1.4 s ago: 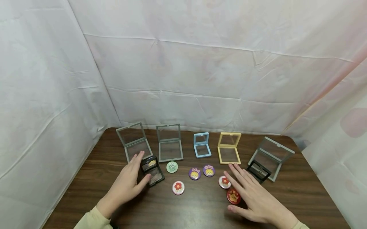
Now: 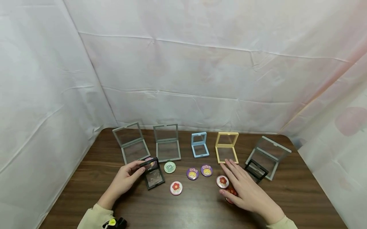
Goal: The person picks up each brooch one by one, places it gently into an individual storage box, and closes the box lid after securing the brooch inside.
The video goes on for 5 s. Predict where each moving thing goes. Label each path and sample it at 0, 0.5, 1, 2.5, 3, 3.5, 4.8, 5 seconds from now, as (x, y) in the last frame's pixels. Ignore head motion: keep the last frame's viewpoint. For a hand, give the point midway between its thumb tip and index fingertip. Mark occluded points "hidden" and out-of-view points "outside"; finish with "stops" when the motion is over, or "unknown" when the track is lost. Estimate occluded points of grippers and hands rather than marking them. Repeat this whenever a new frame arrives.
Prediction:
right hand: (220, 179) (212, 169) (207, 169) (207, 172) (207, 172) (207, 172) (207, 165) (205, 164)

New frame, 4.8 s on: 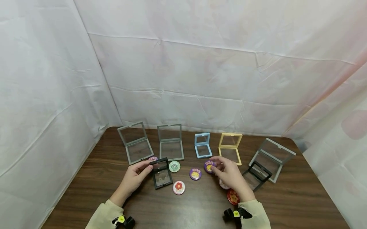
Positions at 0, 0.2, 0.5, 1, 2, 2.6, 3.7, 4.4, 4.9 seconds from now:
round purple brooch with yellow cartoon: (210, 167) (208, 166) (200, 164) (185, 163) (170, 173) (168, 173) (164, 176) stops
right hand: (210, 165) (208, 164) (200, 163) (185, 161) (169, 172) (168, 175) (165, 177) stops

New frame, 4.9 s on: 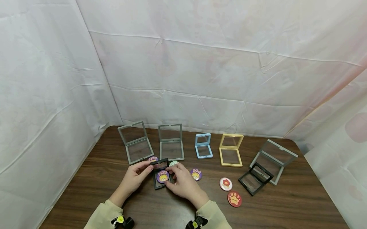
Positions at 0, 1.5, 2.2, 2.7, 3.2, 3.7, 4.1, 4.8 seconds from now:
left hand: (152, 167) (152, 167) (151, 169) (153, 171) (154, 175) stops
right hand: (164, 178) (169, 173) (166, 166) (166, 167) (168, 171) (168, 173) (168, 176) (168, 177)

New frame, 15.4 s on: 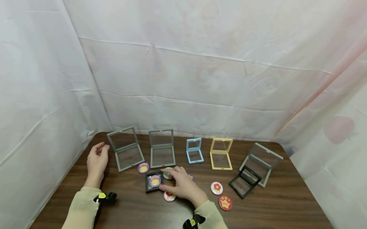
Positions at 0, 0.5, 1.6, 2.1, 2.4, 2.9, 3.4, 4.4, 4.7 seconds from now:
left hand: (102, 144) (107, 141) (111, 143) stops
right hand: (158, 180) (158, 180) (159, 180) (159, 180) (159, 180) (163, 177) (176, 172) (187, 178) (187, 180)

